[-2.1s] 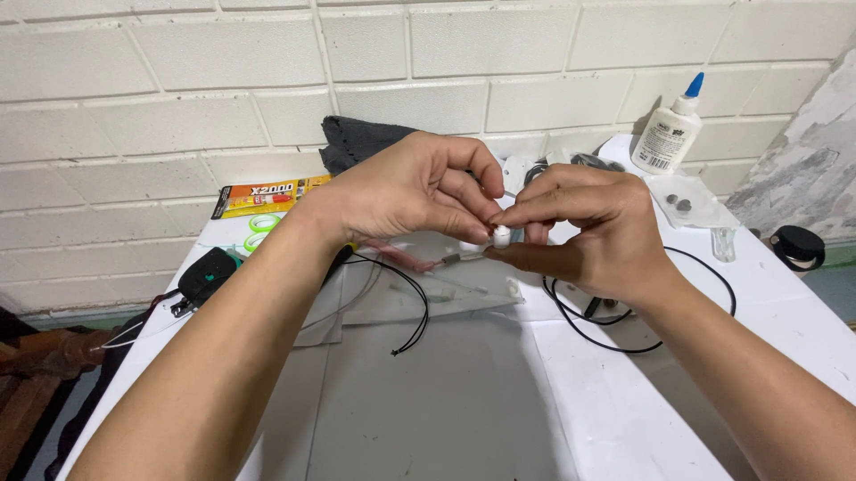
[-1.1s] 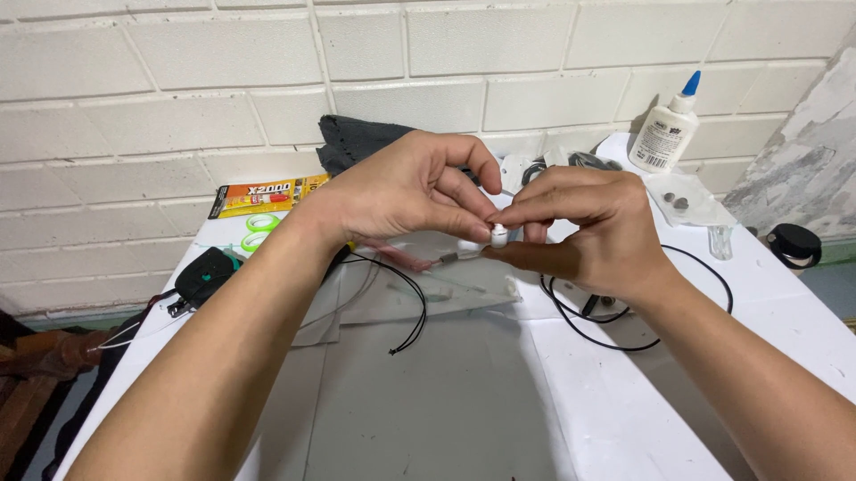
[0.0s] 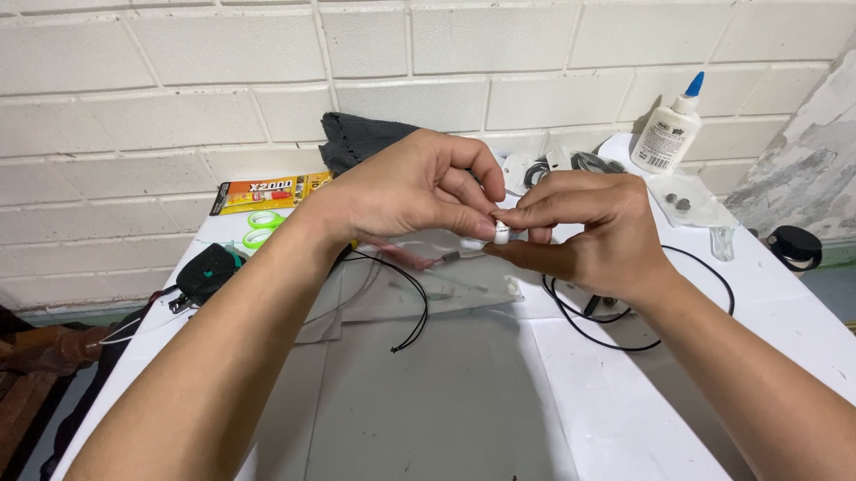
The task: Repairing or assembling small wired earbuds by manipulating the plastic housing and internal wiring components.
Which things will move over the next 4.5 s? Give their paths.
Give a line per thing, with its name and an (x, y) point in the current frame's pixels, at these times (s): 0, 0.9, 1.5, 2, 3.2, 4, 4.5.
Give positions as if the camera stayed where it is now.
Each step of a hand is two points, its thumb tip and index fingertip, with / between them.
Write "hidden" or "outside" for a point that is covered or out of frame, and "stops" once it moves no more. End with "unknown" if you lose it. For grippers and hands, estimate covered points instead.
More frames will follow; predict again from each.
white earbud housing with short stem: (502, 234) (514, 212) (528, 295) (537, 351) stops
left hand: (498, 232)/(496, 210) (510, 210)/(528, 203) (550, 280)/(555, 286) (588, 301)/(601, 301) (449, 285)/(452, 290) (475, 266)/(476, 271) (472, 263)/(484, 265)
right hand: (495, 250)/(500, 222) (502, 232)/(539, 216) (604, 198)/(611, 202) (661, 271)/(670, 266) (612, 282)/(586, 293) (528, 274)/(523, 262) (508, 297)/(497, 288)

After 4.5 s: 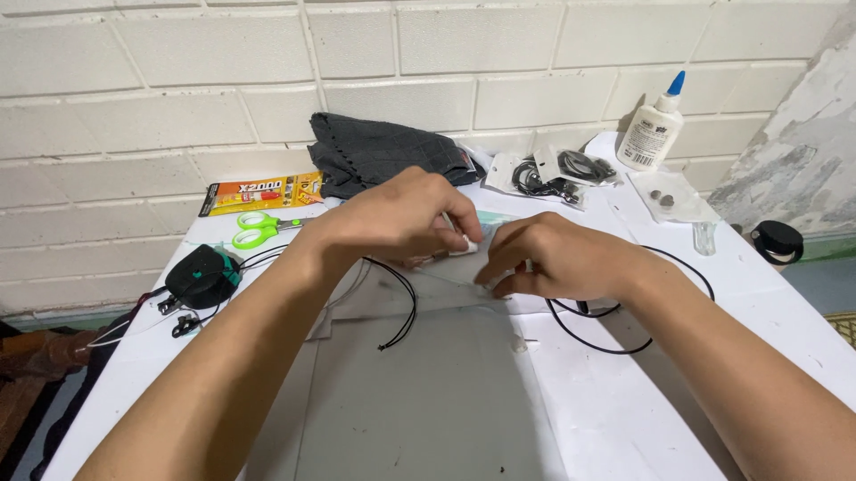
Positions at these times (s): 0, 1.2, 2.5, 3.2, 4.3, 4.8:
white earbud housing with long stem: (463, 249) (490, 200) (716, 165) (711, 139) hidden (667, 154)
clear plastic packet of teal swabs: (490, 224) (490, 224) (494, 222) (485, 176) (465, 199) (466, 209)
left hand: (457, 260)/(468, 262) (485, 209)/(500, 184) (470, 237)/(460, 229) (452, 197)/(448, 198) (468, 215)/(453, 207) (451, 240)/(475, 234)
right hand: (492, 293)/(482, 284) (469, 347)/(454, 313) (728, 140)/(724, 133) (709, 144)/(716, 136) (679, 150)/(677, 139) (673, 150)/(674, 145)

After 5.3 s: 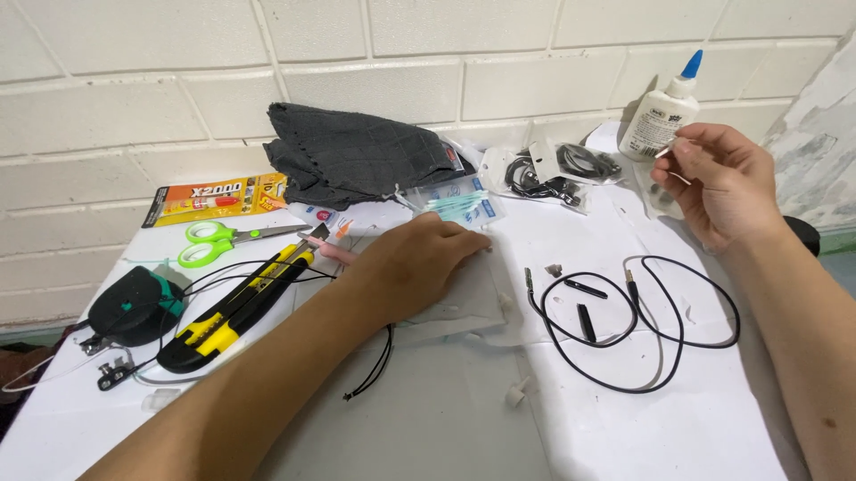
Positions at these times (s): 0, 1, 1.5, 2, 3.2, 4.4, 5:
white earbud housing with long stem: (666, 150) (575, 183) (550, 216) (544, 226) (544, 235) (532, 273) (531, 274)
small white earbud speaker cap: (487, 247) (511, 191) (541, 211) (541, 220) (541, 229) (524, 265) (525, 268)
left hand: (442, 254)/(483, 245) (511, 206)/(523, 180) (540, 234)/(533, 195) (549, 249)/(536, 206) (533, 235)/(536, 217) (509, 267)/(533, 255) (513, 280)/(536, 258)
right hand: (674, 144)/(679, 137) (591, 187)/(574, 162) (556, 237)/(557, 204) (548, 250)/(545, 216) (544, 255)/(553, 229) (529, 288)/(557, 250) (532, 287)/(552, 247)

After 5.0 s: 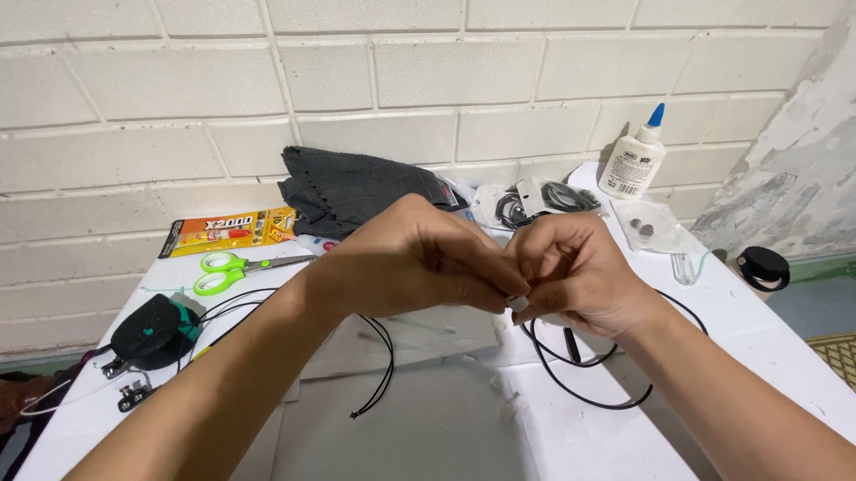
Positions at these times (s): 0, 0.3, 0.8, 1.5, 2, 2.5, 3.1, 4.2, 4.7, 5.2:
white earbud housing with long stem: (519, 305) (518, 303) (505, 297) (500, 290) (485, 288) (485, 268) (506, 254) (529, 233) (529, 248) (531, 247)
small white earbud speaker cap: (512, 299) (511, 294) (499, 289) (496, 283) hidden hidden (493, 246) (504, 235) (517, 245) (517, 249)
left hand: (502, 310)/(521, 291) (500, 300)/(516, 254) (492, 296)/(507, 249) (489, 285)/(495, 230) (472, 285)/(494, 236) (476, 265)/(492, 208) (488, 258)/(486, 224) (493, 237)/(514, 221) (509, 250)/(507, 217) (510, 247)/(507, 226)
right hand: (520, 316)/(537, 280) (518, 315)/(527, 273) (499, 316)/(496, 268) (498, 316)/(504, 279) (475, 303)/(475, 271) (484, 278)/(481, 253) (488, 271)/(504, 229) (533, 250)/(539, 234) (525, 266)/(531, 239) (530, 261)/(532, 250)

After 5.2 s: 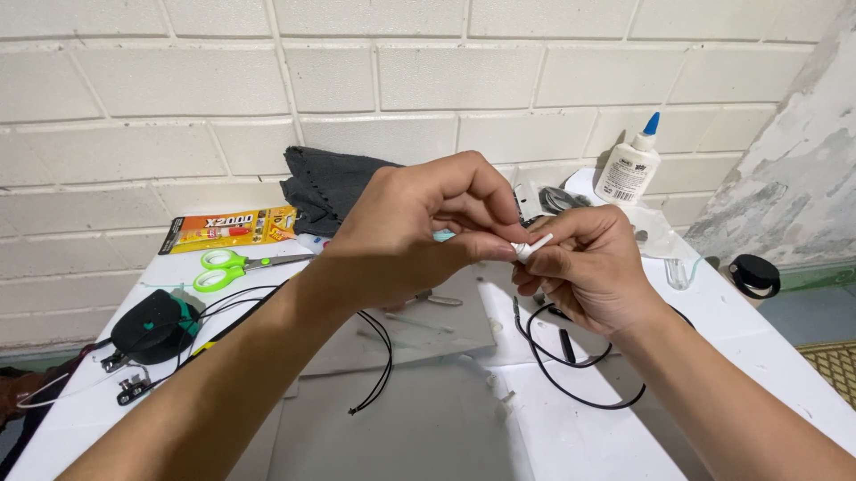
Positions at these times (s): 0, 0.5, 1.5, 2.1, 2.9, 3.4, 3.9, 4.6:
left hand: (511, 247)/(508, 227) (511, 246)/(510, 229) (520, 256)/(505, 223) (513, 244)/(521, 247) (511, 237)/(522, 236) (512, 235)/(524, 234) (511, 238)/(524, 239) (517, 249)/(528, 250)
right hand: (528, 262)/(530, 252) (534, 249)/(533, 223) (530, 262)/(527, 231) (529, 250)/(536, 250) (534, 239)/(538, 242) (535, 242)/(536, 245) (532, 243)/(535, 247) (532, 258)/(540, 251)

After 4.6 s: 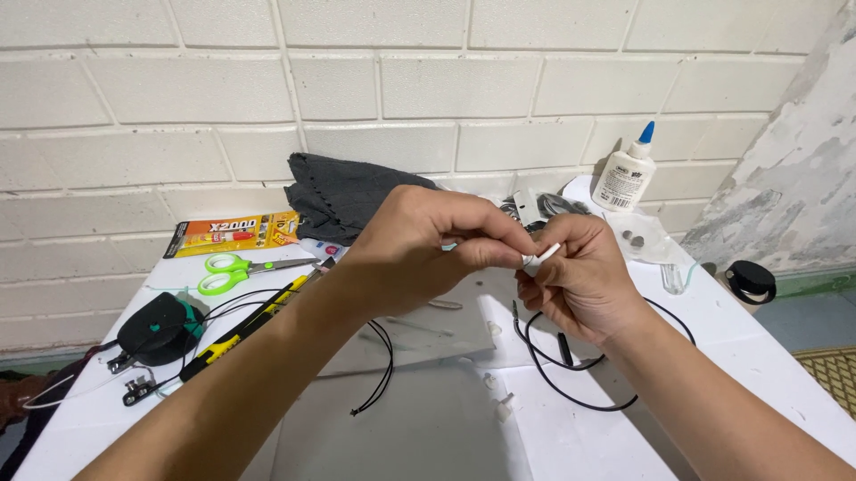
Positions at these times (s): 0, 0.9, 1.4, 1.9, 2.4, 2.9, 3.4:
left hand: (517, 256)/(527, 257) (523, 257)/(526, 255) (517, 251)/(524, 250) (523, 253)/(526, 249) (517, 253)/(520, 253) (525, 256)/(530, 248) (528, 245)/(537, 240)
right hand: (532, 265)/(539, 257) (539, 257)/(533, 256) (526, 259)/(529, 247) (543, 259)/(526, 249) (528, 260)/(522, 257) (550, 250)/(533, 253) (554, 250)/(538, 255)

